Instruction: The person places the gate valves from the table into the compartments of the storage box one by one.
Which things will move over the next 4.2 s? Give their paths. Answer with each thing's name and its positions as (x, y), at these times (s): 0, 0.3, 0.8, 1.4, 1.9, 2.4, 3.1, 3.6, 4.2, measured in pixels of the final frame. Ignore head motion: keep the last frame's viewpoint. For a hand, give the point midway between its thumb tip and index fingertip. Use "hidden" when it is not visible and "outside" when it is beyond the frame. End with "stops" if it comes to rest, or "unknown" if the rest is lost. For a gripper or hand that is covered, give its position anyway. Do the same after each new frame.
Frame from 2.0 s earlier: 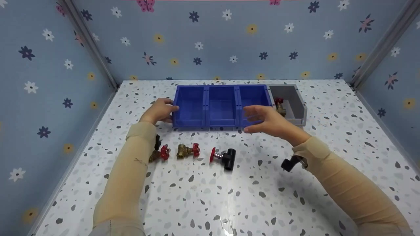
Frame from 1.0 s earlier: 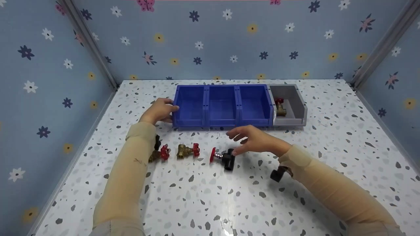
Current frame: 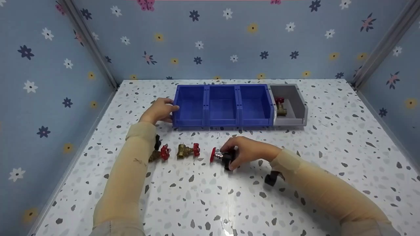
black gate valve with red handwheel: (224, 157) (224, 158) (224, 157) (224, 158) (223, 158) (223, 154) (225, 147) (227, 140) (232, 129)
right hand: (221, 158) (220, 160) (221, 162) (220, 161) (219, 162) (219, 158) (220, 150) (223, 143) (227, 133)

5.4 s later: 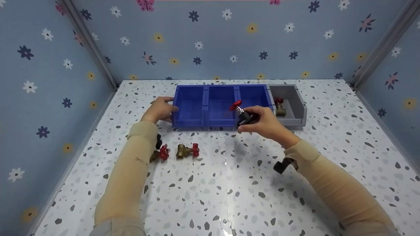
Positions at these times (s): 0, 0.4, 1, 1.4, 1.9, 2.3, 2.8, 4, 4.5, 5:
black gate valve with red handwheel: (242, 113) (248, 108) (253, 103) (255, 101) (257, 97) (257, 95) (258, 94) (254, 95) (251, 98) (250, 100)
right hand: (236, 118) (241, 111) (245, 105) (247, 103) (248, 99) (248, 96) (249, 95) (246, 96) (244, 98) (243, 101)

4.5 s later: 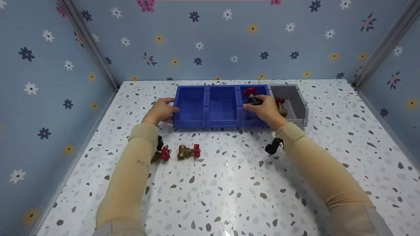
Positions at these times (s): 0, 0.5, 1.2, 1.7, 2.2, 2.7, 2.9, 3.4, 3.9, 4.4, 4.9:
black gate valve with red handwheel: (252, 98) (251, 100) (250, 102) (249, 104) (248, 107) (248, 107) (248, 108) (248, 108) (249, 109) stops

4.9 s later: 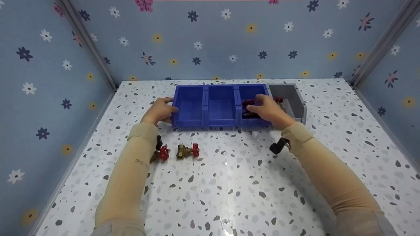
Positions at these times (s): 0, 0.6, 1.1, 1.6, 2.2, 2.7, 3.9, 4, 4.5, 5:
right hand: (247, 98) (251, 95) (258, 94) (265, 93) (282, 93) (293, 95) (294, 102) stops

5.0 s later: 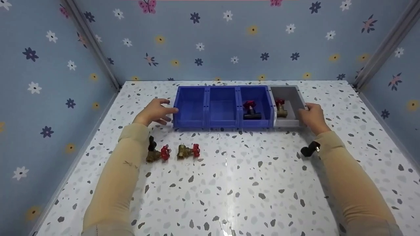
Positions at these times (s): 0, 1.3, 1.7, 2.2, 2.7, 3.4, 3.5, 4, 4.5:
left hand: (169, 103) (166, 117) (171, 123) (178, 133) (181, 143) (181, 149) stops

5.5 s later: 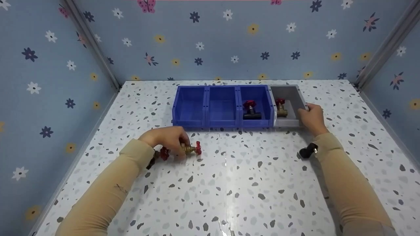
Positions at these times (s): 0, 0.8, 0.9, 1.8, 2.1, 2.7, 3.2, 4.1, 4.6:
brass gate valve with red handwheel: (190, 149) (196, 138) (196, 137) (198, 129) (199, 126) (200, 122) (201, 117) (206, 109) (209, 107)
left hand: (182, 152) (189, 142) (190, 141) (193, 132) (194, 130) (196, 126) (197, 121) (204, 112) (208, 109)

